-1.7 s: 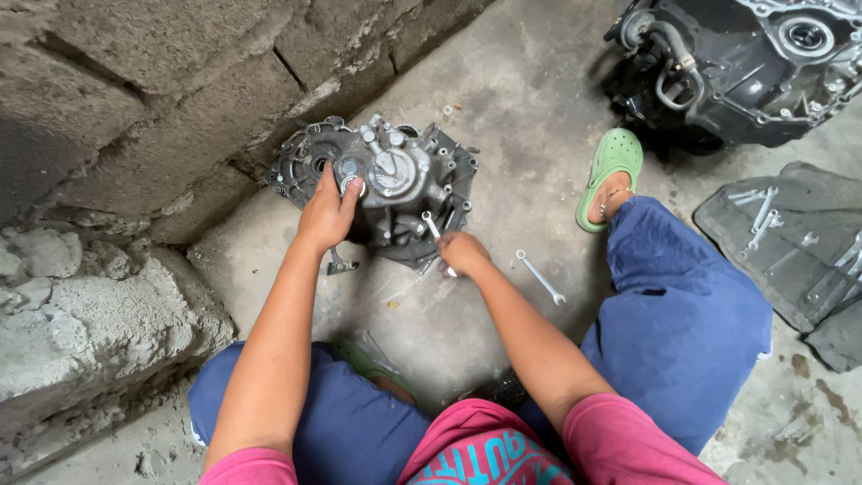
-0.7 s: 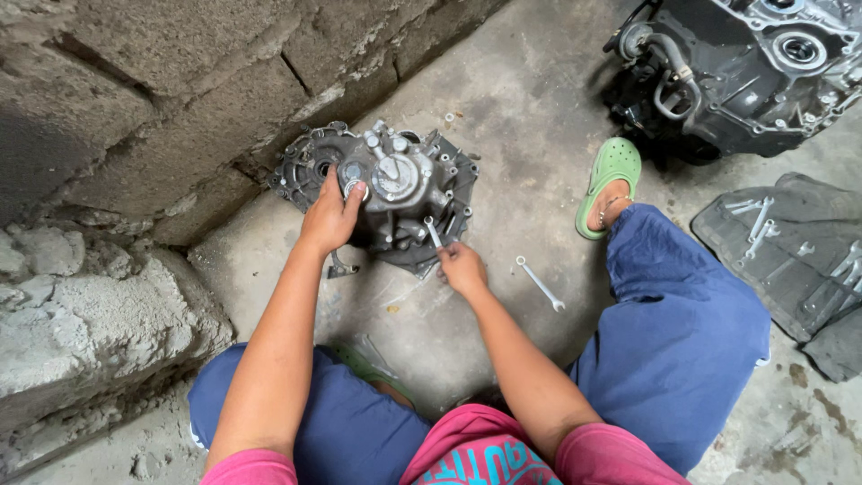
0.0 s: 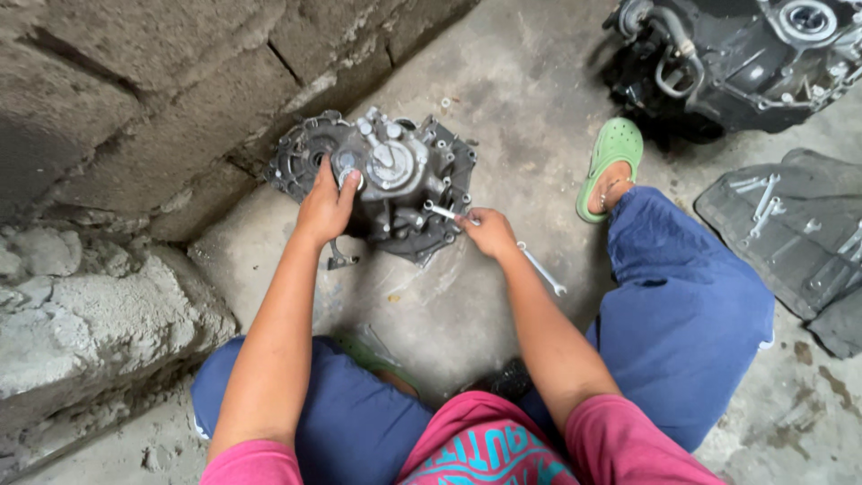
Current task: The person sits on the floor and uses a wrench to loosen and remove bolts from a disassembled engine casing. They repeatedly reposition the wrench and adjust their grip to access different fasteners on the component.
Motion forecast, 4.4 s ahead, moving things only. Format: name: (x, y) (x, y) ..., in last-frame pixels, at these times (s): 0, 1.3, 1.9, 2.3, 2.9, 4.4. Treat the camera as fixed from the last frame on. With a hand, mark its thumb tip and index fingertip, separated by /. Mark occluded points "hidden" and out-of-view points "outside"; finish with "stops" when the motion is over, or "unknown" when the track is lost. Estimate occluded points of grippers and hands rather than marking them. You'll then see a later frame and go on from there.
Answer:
short silver combination wrench: (455, 217) (443, 228) (457, 209) (447, 227) (473, 203) (450, 227)
right hand: (450, 217)/(462, 222) (442, 232)/(449, 231) (462, 202)/(466, 198) (450, 227)/(457, 226) (476, 200)/(477, 196) (446, 224)/(454, 233)

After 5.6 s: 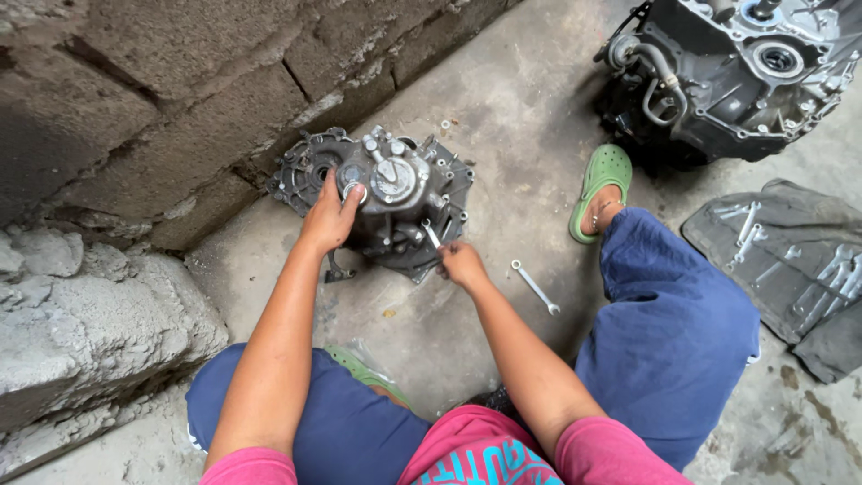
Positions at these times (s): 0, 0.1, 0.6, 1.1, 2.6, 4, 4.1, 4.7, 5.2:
short silver combination wrench: (439, 247) (435, 251) (451, 228) (435, 249) (449, 228) (440, 246) (438, 248) (452, 231) (434, 253)
right hand: (432, 237)/(431, 249) (428, 241)/(427, 253) (452, 230)/(457, 226) (428, 243)/(429, 255) (446, 231)/(452, 229) (440, 239)/(447, 249) (435, 243)/(440, 255) (448, 226)/(456, 226) (426, 244)/(426, 257)

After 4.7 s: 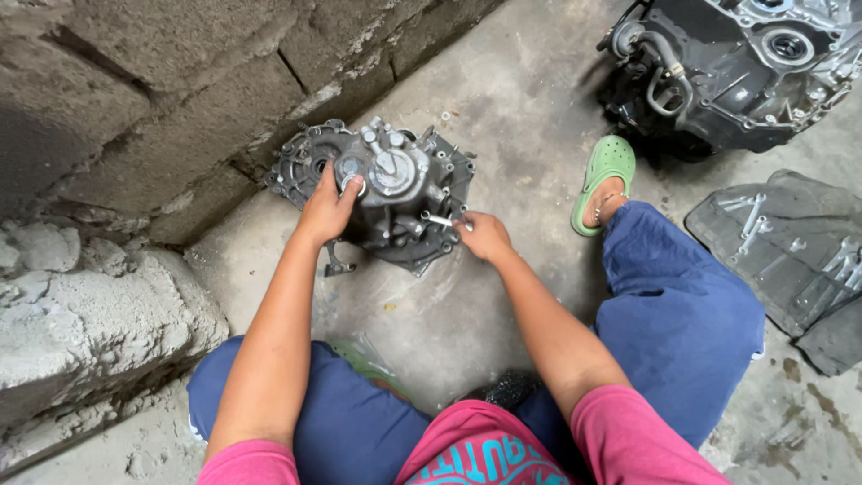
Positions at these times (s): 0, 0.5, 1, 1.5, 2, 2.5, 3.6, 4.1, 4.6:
short silver combination wrench: (453, 224) (434, 246) (451, 224) (440, 241) (442, 236) (452, 220) (434, 280) (399, 272) (404, 273)
left hand: (362, 175)/(327, 155) (360, 177)/(327, 156) (359, 176)/(328, 157) (360, 178)/(328, 157) (359, 173)/(328, 153) (359, 173)/(328, 152) (363, 170)/(328, 150) (364, 168)/(328, 148) (404, 234)/(397, 245)
right hand: (448, 219)/(456, 218) (426, 237)/(427, 250) (447, 223)/(456, 220) (430, 235)/(438, 238) (442, 232)/(450, 233) (451, 222)/(459, 218) (432, 278)/(433, 278) (392, 263)/(385, 272) (394, 259)/(386, 270)

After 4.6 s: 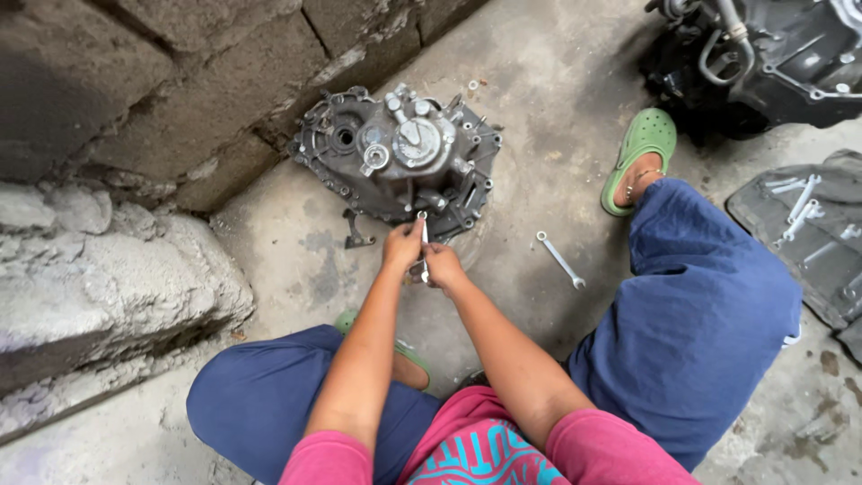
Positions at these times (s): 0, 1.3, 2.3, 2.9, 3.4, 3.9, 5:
long silver combination wrench: (560, 260) (509, 278) (460, 274) (456, 297) (435, 296) (428, 293) (426, 291)
left hand: (426, 208)/(418, 219) (420, 207)/(431, 242) (428, 210)/(445, 241) (425, 204)/(448, 231) (427, 202)/(450, 231) (427, 201)/(450, 229) (425, 210)/(438, 245)
right hand: (415, 233)/(406, 244) (511, 263)/(526, 253) (460, 286)/(459, 269) (443, 267)/(441, 287) (426, 280)/(419, 276) (425, 265)/(409, 264) (404, 265)/(415, 255)

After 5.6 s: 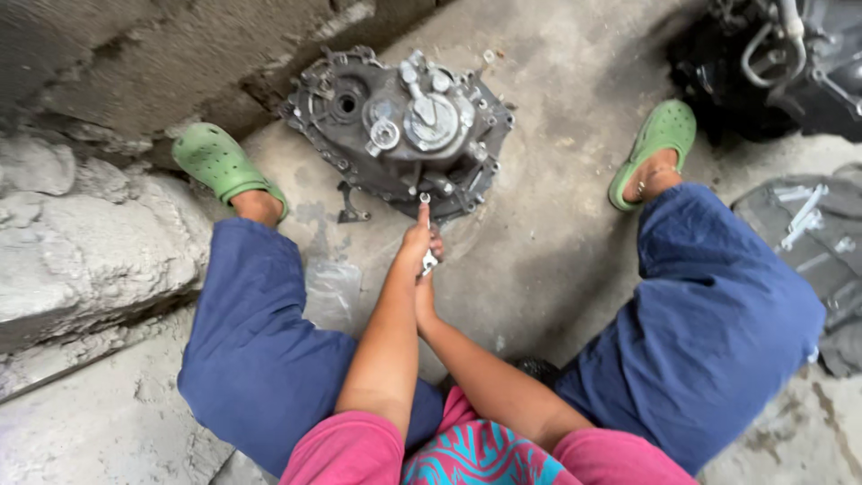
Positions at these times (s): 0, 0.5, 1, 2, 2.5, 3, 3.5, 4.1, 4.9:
short silver combination wrench: (427, 233) (450, 223) (450, 217) (453, 230) (459, 226) (472, 198) (460, 179) (471, 176) (472, 184)
long silver combination wrench: (423, 276) (459, 265) (458, 260) (463, 278) (471, 276) (481, 267) (479, 242) (488, 245) (489, 251)
left hand: (425, 191)/(436, 229) (437, 179)/(459, 221) (431, 169)/(458, 210) (438, 195)/(456, 226) (443, 198)/(462, 224) (447, 167)/(471, 198) (437, 152)/(461, 177) (444, 150)/(477, 172) (459, 165)/(489, 191)
right hand: (407, 251)/(410, 238) (422, 253)/(442, 225) (417, 252)/(442, 217) (443, 256)/(454, 236) (452, 264)/(461, 240) (468, 237)/(469, 228) (457, 204)/(461, 199) (483, 216)/(484, 214) (498, 249)/(482, 276)

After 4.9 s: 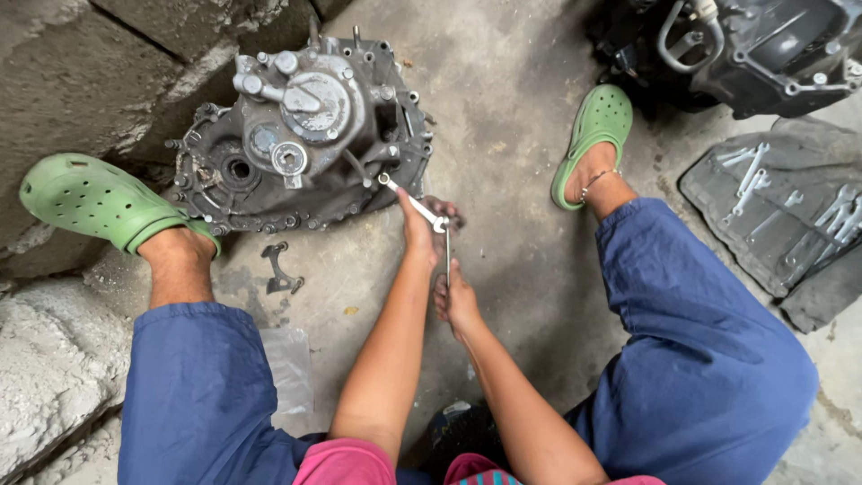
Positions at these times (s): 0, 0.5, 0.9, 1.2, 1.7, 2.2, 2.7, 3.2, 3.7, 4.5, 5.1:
short silver combination wrench: (414, 203) (414, 211) (420, 205) (426, 205) (425, 211) (426, 204) (426, 172) (419, 160) (408, 167) (407, 151) (449, 67)
long silver combination wrench: (447, 267) (447, 276) (460, 265) (463, 277) (467, 276) (487, 198) (509, 114) (489, 233) stops
left hand: (395, 186)/(433, 207) (400, 201)/(440, 215) (406, 198)/(443, 214) (412, 198)/(445, 215) (413, 204)/(446, 221) (412, 197)/(451, 206) (428, 134)/(449, 139) (428, 134)/(449, 132) (395, 154)/(385, 168) (355, 135)/(265, 60) (370, 121)/(288, 43)
right hand: (456, 263)/(445, 294) (456, 262)/(437, 293) (465, 255)/(448, 291) (469, 255)/(450, 282) (466, 250)/(455, 291) (477, 230)/(482, 271) (518, 116)/(535, 146) (485, 218)/(497, 203) (412, 163)/(422, 163) (405, 145)/(412, 143) (420, 55)/(438, 53)

